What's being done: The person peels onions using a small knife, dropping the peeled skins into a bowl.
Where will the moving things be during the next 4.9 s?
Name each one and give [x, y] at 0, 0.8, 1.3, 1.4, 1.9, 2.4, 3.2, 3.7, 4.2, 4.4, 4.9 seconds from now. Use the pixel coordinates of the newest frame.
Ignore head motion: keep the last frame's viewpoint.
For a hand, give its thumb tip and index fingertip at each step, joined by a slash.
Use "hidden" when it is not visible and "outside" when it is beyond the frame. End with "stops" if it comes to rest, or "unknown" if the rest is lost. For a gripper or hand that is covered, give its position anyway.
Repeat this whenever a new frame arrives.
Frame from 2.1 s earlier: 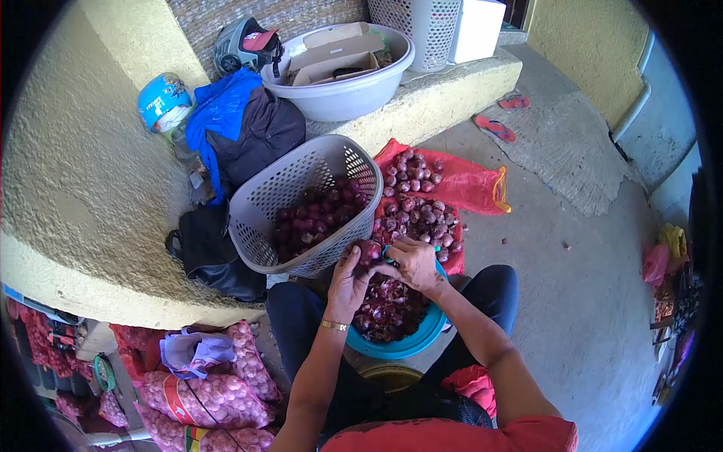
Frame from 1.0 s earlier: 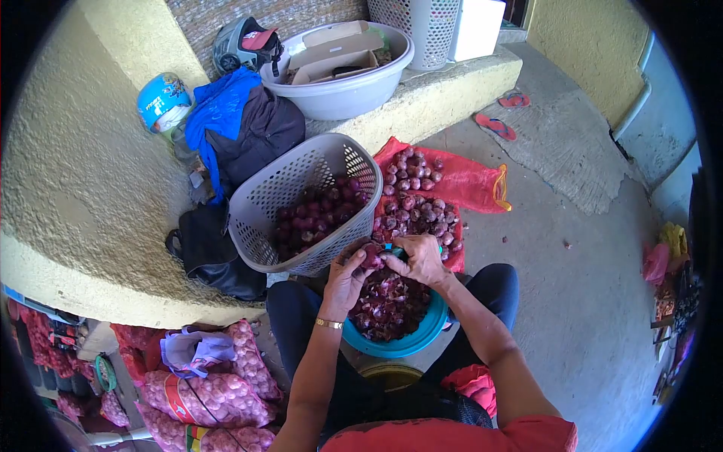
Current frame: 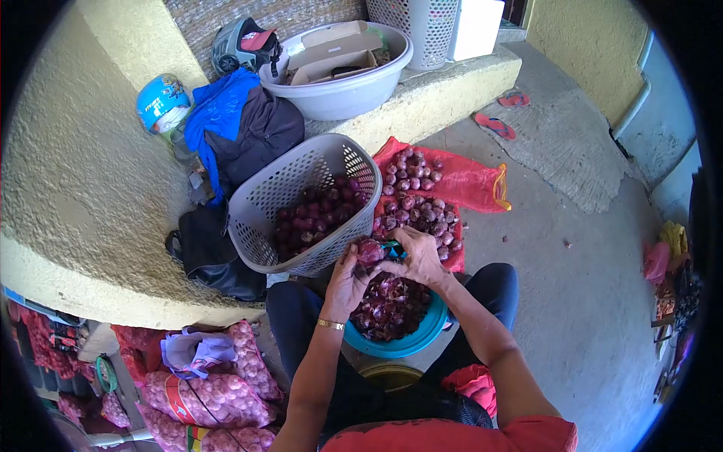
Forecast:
red onion: [369, 251] [370, 254] [355, 247] [352, 246] [342, 259] [346, 295] [364, 278] [371, 281] [370, 276] [354, 280] [363, 284]
small knife with green handle: [394, 251] [392, 250] [399, 258] [400, 260] [409, 278] [401, 290] [394, 288] [399, 287] [395, 299] [401, 300] [393, 287]
left hand: [350, 250]/[359, 239] [358, 250]/[360, 240] [336, 244]/[348, 238] [334, 243]/[349, 237] [328, 260]/[335, 239] [312, 287]/[348, 278] [332, 259]/[367, 273] [346, 265]/[373, 271] [339, 266]/[363, 262] [325, 266]/[362, 272] [331, 271]/[366, 276]
right hand: [377, 267]/[398, 244] [379, 263]/[398, 246] [377, 284]/[386, 266] [378, 287]/[387, 270] [391, 295]/[390, 281] [392, 304]/[406, 288] [375, 301]/[397, 284] [377, 300]/[399, 280] [376, 310]/[399, 293] [383, 317]/[400, 298] [368, 302]/[390, 278]

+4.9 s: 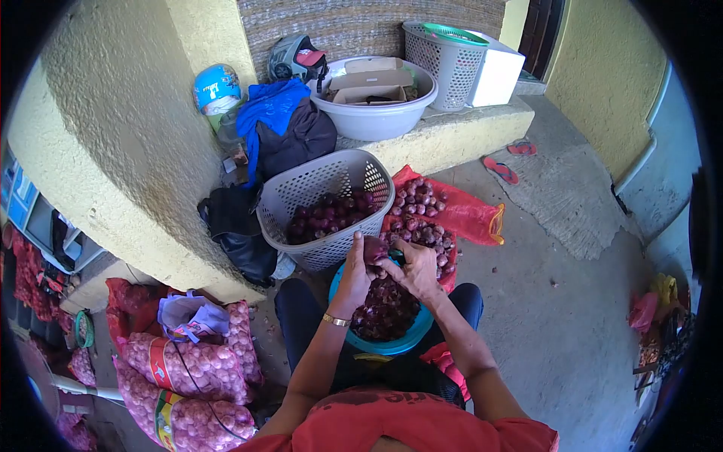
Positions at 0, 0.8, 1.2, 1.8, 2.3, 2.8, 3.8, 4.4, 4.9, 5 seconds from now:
red onion: [375, 250] [382, 252] [378, 251] [374, 246] [374, 249] [375, 247] [374, 248] [377, 237] [378, 223] [379, 221]
small knife with green handle: [396, 255] [406, 254] [401, 260] [403, 249] [398, 244] [400, 243] [401, 247] [407, 238] [406, 226] [406, 223]
left hand: [353, 234]/[378, 245] [368, 245]/[376, 238] [367, 245]/[370, 240] [371, 255]/[369, 230] [378, 264]/[371, 233] [380, 261]/[373, 232] [383, 263]/[371, 232] [387, 254]/[375, 225] [388, 241]/[373, 206] [387, 240]/[373, 204]
right hand: [377, 263]/[395, 251] [387, 265]/[407, 248] [386, 271]/[405, 259] [401, 243]/[404, 248] [398, 249]/[402, 253] [399, 248]/[405, 254] [394, 250]/[402, 253] [393, 241]/[397, 246] [406, 213]/[407, 229] [405, 210]/[407, 228]

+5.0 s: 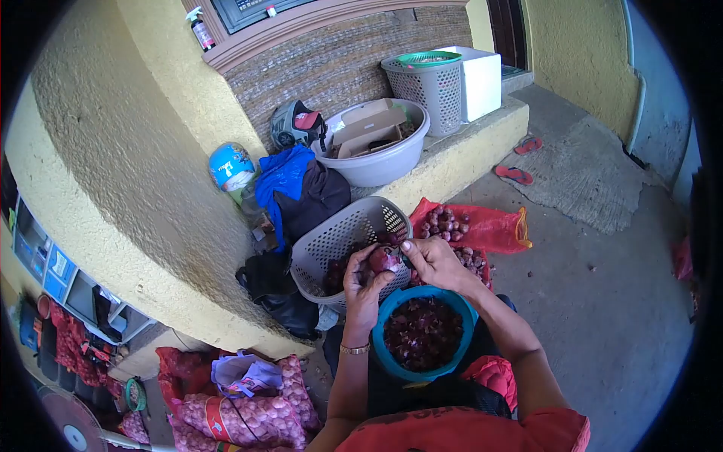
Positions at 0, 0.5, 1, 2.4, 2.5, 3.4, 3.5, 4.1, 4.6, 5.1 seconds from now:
red onion: [384, 260] [384, 260] [389, 263] [386, 260] [386, 260] [377, 261] [379, 262] [365, 267] [363, 269] [372, 268]
small knife with green handle: [409, 257] [412, 252] [415, 251] [418, 258] [415, 250] [418, 264] [418, 259] [436, 314] [421, 311] [401, 265]
left hand: [393, 274]/[376, 247] [398, 275]/[379, 247] [399, 279]/[382, 249] [371, 268]/[372, 248] [369, 267]/[372, 246] [362, 266]/[374, 253] [362, 266]/[373, 253] [345, 269]/[363, 253] [344, 270]/[359, 252] [356, 273]/[361, 253]
right hand: [404, 246]/[412, 260] [401, 253]/[415, 258] [401, 258]/[410, 264] [401, 280]/[423, 257] [400, 279]/[420, 250] [402, 273]/[420, 259] [402, 266]/[419, 255] [421, 321]/[426, 309] [415, 320]/[417, 304] [386, 279]/[405, 261]

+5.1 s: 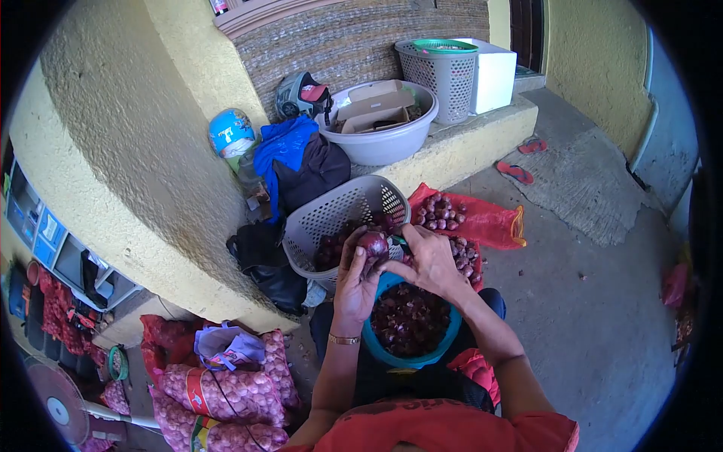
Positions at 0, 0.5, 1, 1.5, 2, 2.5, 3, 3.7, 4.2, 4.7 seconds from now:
red onion: [373, 245] [379, 245] [382, 246] [373, 249] [367, 251] [369, 248] [365, 253] [377, 253] [378, 253] [379, 260]
small knife with green handle: [403, 245] [405, 250] [407, 247] [402, 280] [403, 264] [407, 265] [400, 284] [400, 250] [406, 262] [416, 264]
left hand: [355, 249]/[362, 230] [363, 249]/[367, 230] [362, 250]/[373, 232] [353, 249]/[369, 234] [350, 252]/[366, 234] [358, 253]/[378, 237] [347, 253]/[379, 235] [353, 253]/[378, 242] [356, 254]/[380, 239] [368, 269]/[373, 235]
right hand: [386, 258]/[407, 242] [386, 262]/[408, 248] [384, 260]/[394, 231] [386, 289]/[386, 280] [382, 268]/[383, 242] [385, 263]/[384, 251] [387, 287]/[381, 267] [384, 272]/[405, 244] [389, 276]/[407, 256] [393, 275]/[405, 252]

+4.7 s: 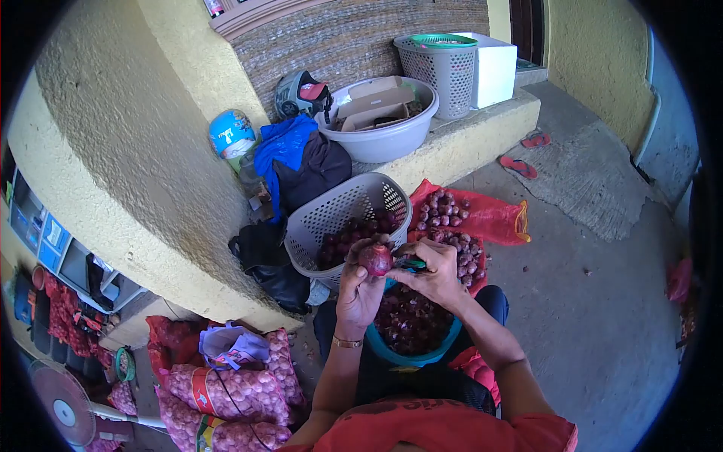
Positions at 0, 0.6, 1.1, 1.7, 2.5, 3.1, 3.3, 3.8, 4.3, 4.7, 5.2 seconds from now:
small knife with green handle: [412, 263] [409, 259] [408, 260] [414, 253] [411, 258] [399, 257] [404, 255] [399, 262] stops
left hand: [363, 269]/[368, 235] [375, 275]/[358, 238] [387, 282]/[365, 248] [378, 275]/[352, 249] [380, 279]/[357, 248] [378, 278]/[352, 244] [382, 277]/[353, 241] [369, 271]/[349, 240] [370, 273]/[351, 243] stops
right hand: [389, 275]/[401, 252] [388, 266]/[392, 245] [386, 266]/[386, 245] [405, 252]/[406, 241] [384, 274]/[383, 244] [398, 253]/[387, 246] [394, 256]/[385, 253] [395, 259]/[392, 268] stops

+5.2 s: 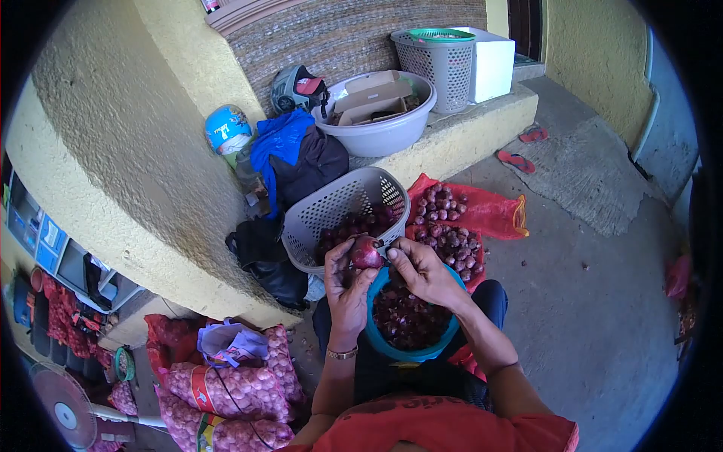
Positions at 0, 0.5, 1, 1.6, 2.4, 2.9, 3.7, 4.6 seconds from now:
small knife with green handle: [398, 257] [401, 258] [413, 250] [404, 254] [405, 256] [413, 251] [412, 282] [392, 264]
left hand: [374, 270]/[351, 241] [384, 272]/[354, 248] [384, 270]/[359, 240] [382, 272]/[356, 237] [387, 273]/[361, 244] [387, 273]/[365, 245] [385, 275]/[359, 241] [390, 277]/[359, 250]
right hand: [390, 254]/[392, 264] [383, 258]/[385, 267] [391, 249]/[401, 273] [391, 251]/[388, 265] [386, 256]/[390, 271] [391, 252]/[395, 271] [409, 288]/[414, 275] [396, 260]/[403, 276]

